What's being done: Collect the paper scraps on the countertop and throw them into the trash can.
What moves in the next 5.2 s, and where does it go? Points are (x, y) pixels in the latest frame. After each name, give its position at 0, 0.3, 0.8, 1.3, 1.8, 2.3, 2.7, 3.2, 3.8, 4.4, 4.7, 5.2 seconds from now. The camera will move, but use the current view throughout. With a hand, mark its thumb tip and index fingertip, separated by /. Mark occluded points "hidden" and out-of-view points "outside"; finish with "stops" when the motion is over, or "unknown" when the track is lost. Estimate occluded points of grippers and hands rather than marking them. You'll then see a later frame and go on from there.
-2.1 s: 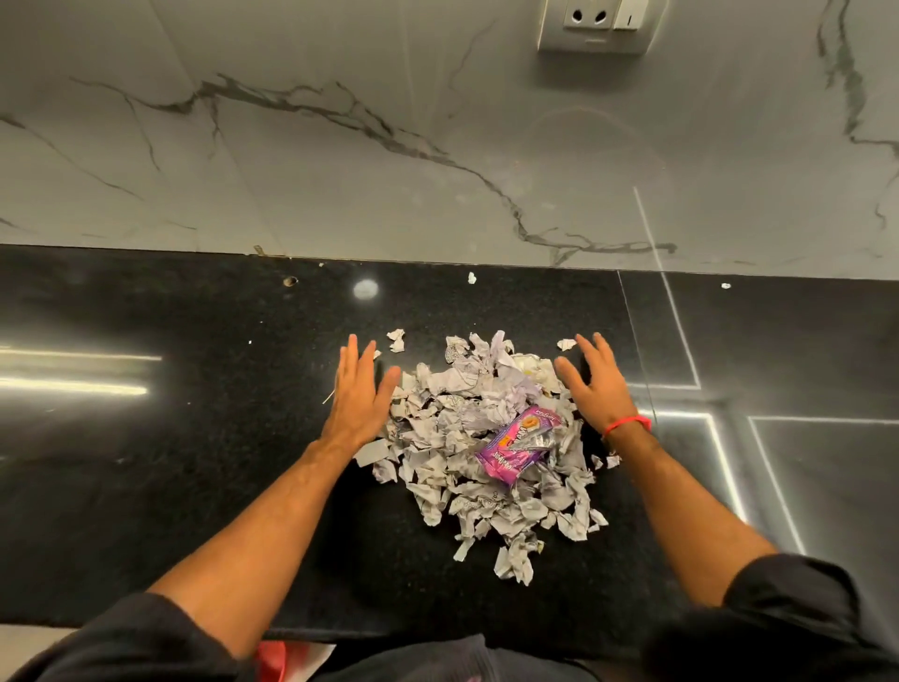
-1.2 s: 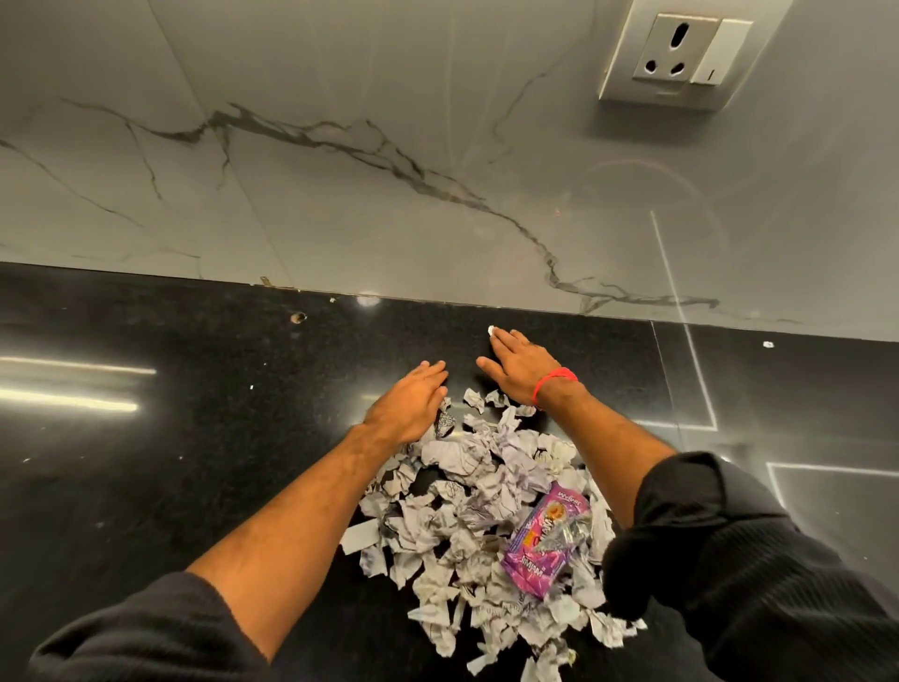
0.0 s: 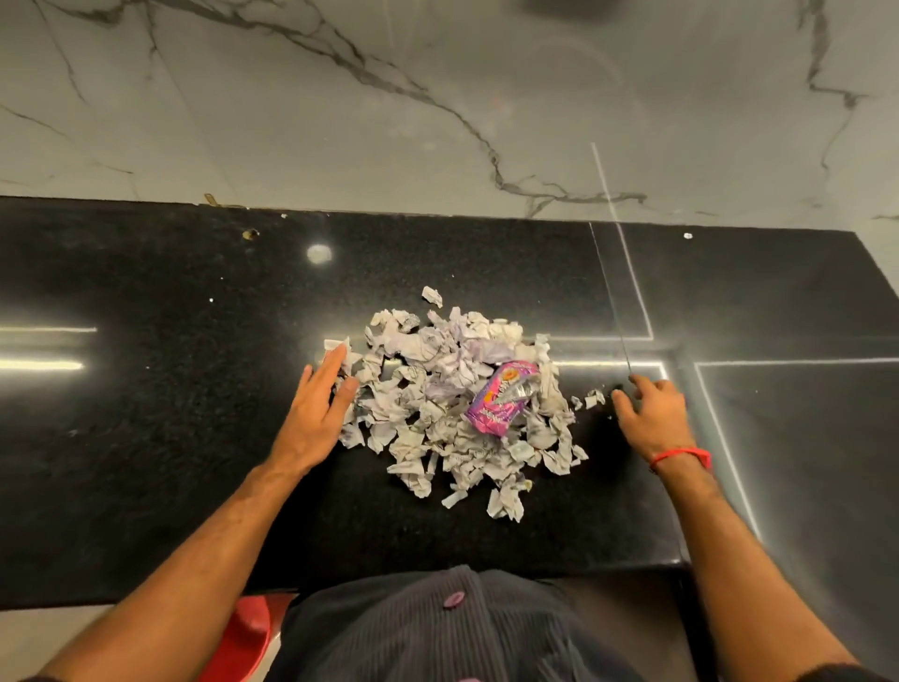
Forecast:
paper scraps with pink wrapper: (464, 394) (463, 397) (460, 396) (462, 396) (469, 398) (456, 336) (377, 341) (175, 470) (74, 664) (230, 605) (260, 604) (251, 610)
left hand: (352, 380)/(344, 348) (362, 388)/(360, 358) (426, 490)/(374, 390) (480, 501)/(459, 369) (459, 436)/(457, 375) (459, 362)/(453, 332) (385, 375)/(361, 344) (116, 562)/(75, 535) outside (211, 657)/(195, 651) outside outside
right hand: (617, 399)/(629, 388) (580, 427)/(582, 406) (490, 505)/(537, 405) (483, 473)/(504, 350) (470, 437)/(467, 377) (476, 366)/(471, 338) (399, 377)/(385, 346) (144, 554)/(103, 525) outside (196, 652)/(187, 640) (201, 640)/(205, 624) (219, 631)/(214, 632)

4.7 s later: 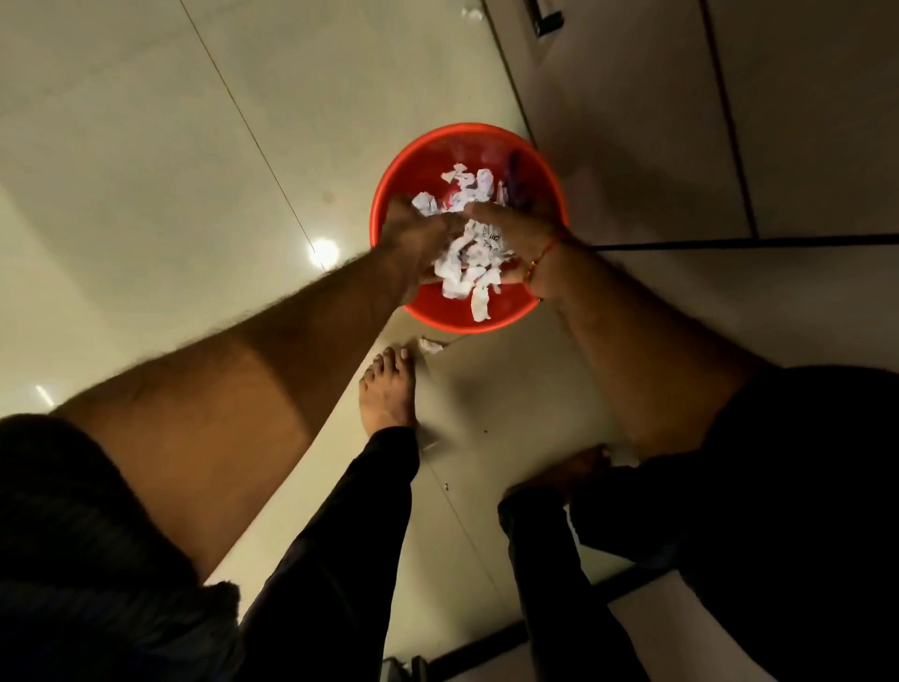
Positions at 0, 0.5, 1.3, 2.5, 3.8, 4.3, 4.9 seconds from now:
left hand: (390, 353)/(385, 321) (424, 317)/(418, 302) (433, 354)/(434, 350) (455, 330)/(448, 301) unknown
right hand: (465, 215)/(480, 199) (520, 254)/(513, 243) (444, 356)/(444, 354) (554, 358)/(551, 314) unknown

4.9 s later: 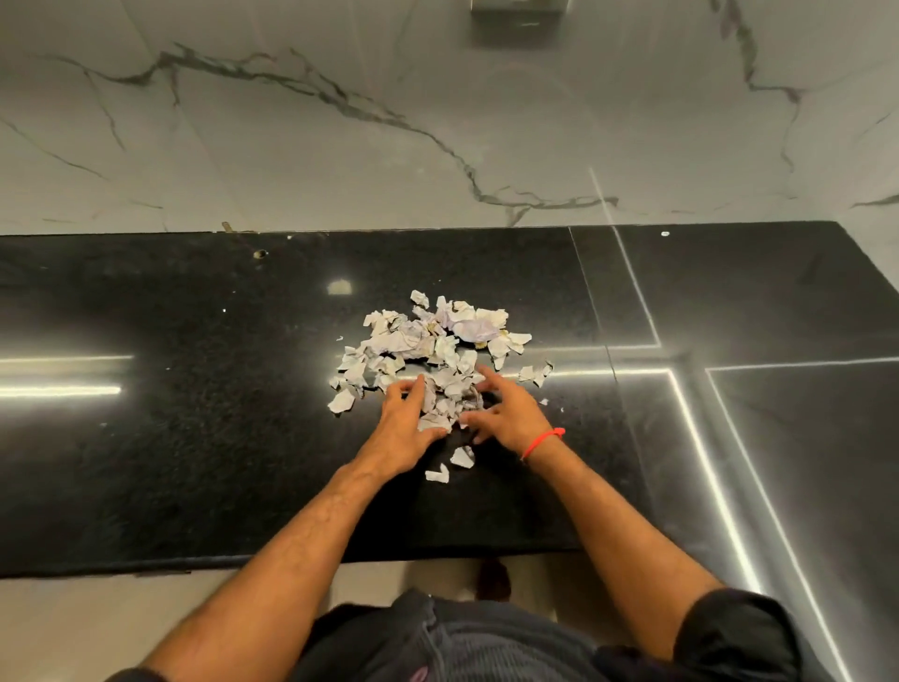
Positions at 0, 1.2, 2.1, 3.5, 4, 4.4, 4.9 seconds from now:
bunch of white paper scraps: (451, 397) (441, 400) (439, 399) (438, 398) (379, 411) (274, 468) (160, 608)
left hand: (446, 430)/(421, 375) (437, 484)/(416, 372) (413, 469)/(419, 357) (412, 413)/(426, 396) (338, 439)/(352, 423) (199, 517)/(219, 490) outside/(92, 647)
right hand: (463, 425)/(474, 371) (441, 442)/(470, 374) (460, 475)/(454, 358) (460, 405)/(449, 388) (382, 431)/(374, 413) (261, 508)/(253, 488) (144, 655)/(126, 636)

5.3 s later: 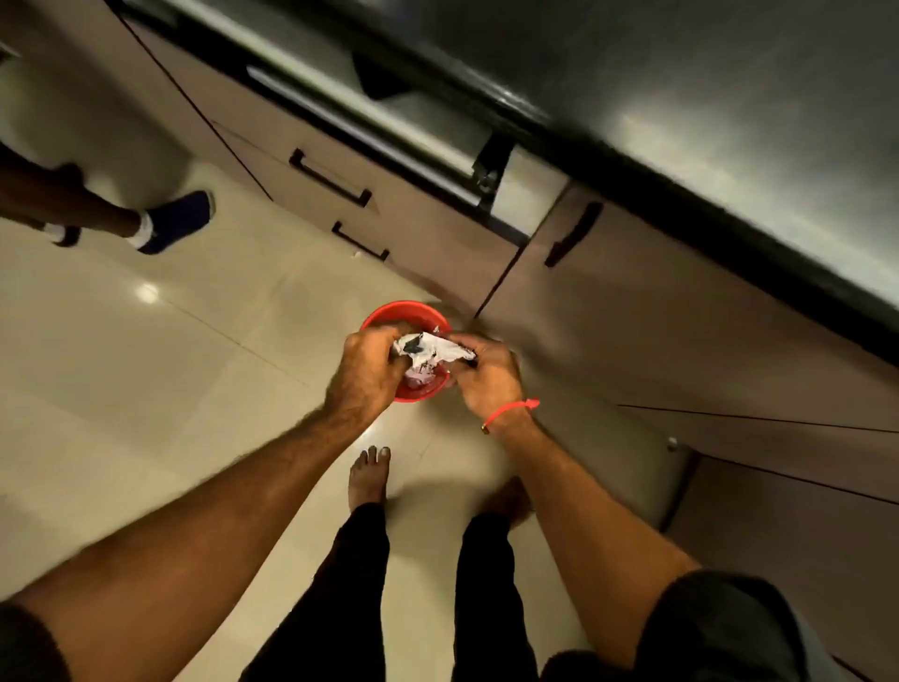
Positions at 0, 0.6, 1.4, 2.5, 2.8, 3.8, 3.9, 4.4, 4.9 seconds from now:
bunch of white paper scraps: (431, 350) (405, 345) (416, 356) stops
left hand: (395, 362)/(411, 338) (401, 368)/(384, 334) (396, 386)/(395, 354) outside outside outside outside outside outside
right hand: (442, 367)/(439, 346) (409, 357)/(421, 342) (432, 375)/(433, 365) outside outside outside outside outside outside

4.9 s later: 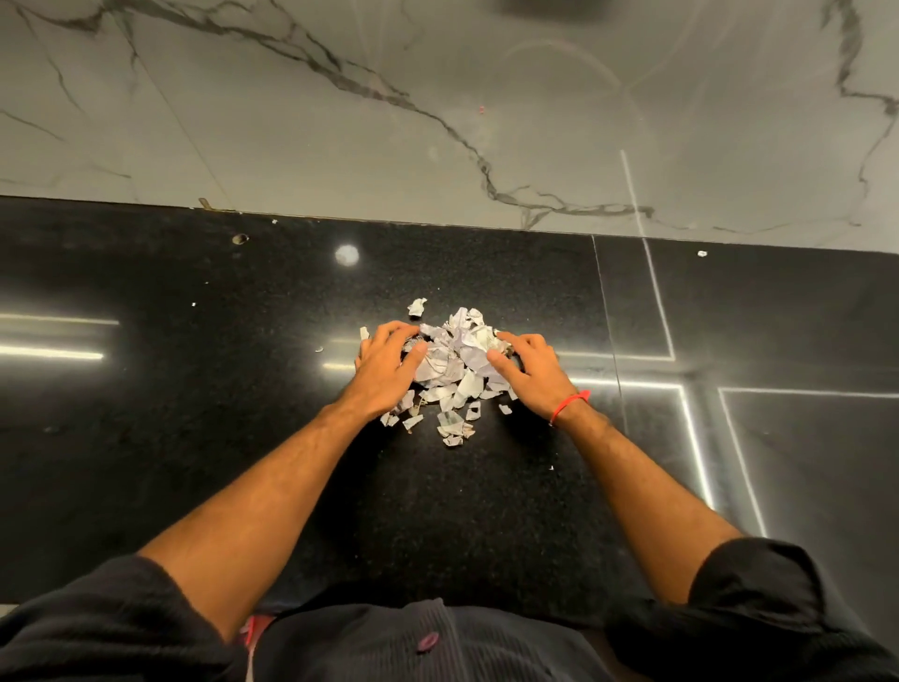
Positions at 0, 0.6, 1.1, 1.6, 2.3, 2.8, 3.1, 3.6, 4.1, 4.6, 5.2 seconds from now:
bunch of white and lilac paper scraps: (457, 363) (445, 368) (439, 383) (428, 366) (282, 425) (24, 550) outside (113, 629) (226, 608) (238, 607) (238, 607)
left hand: (423, 344)/(419, 332) (434, 411)/(415, 347) (433, 419)/(424, 365) (399, 399)/(400, 364) (216, 493)/(216, 452) outside outside outside/(21, 668) outside outside outside/(123, 681)
right hand: (491, 356)/(499, 337) (460, 414)/(473, 320) (456, 412)/(443, 362) (459, 374)/(450, 360) (253, 480)/(250, 455) outside outside outside/(40, 667) (190, 644)/(192, 631) (210, 636)/(220, 612) outside

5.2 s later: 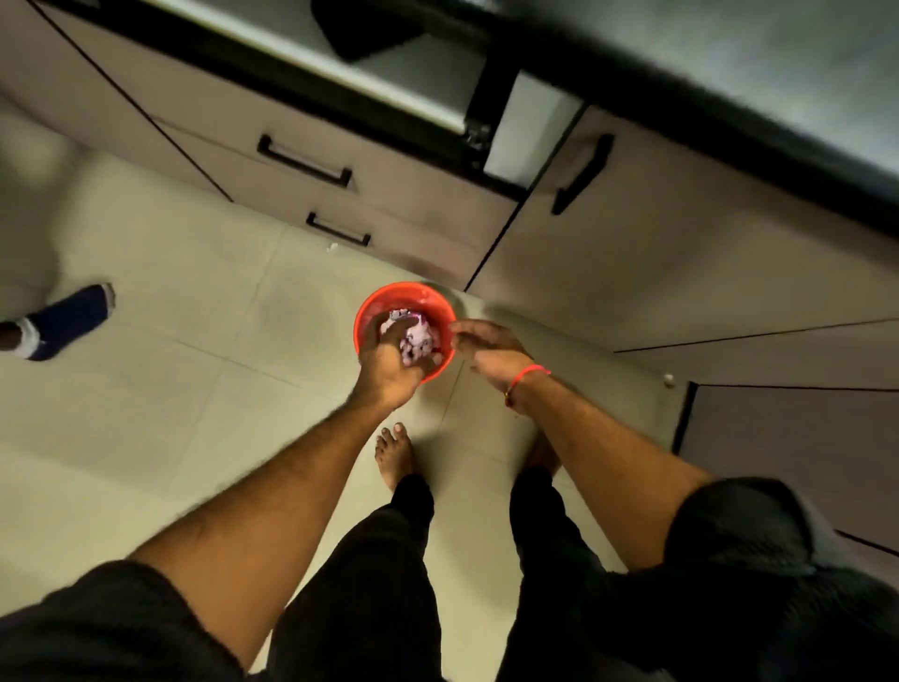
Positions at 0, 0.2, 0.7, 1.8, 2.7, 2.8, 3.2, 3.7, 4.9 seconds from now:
left hand: (437, 359)/(416, 322) (493, 348)/(487, 307) outside outside outside outside outside outside (752, 14)/outside
right hand: (459, 345)/(451, 332) (530, 345)/(516, 329) outside outside outside outside outside outside outside

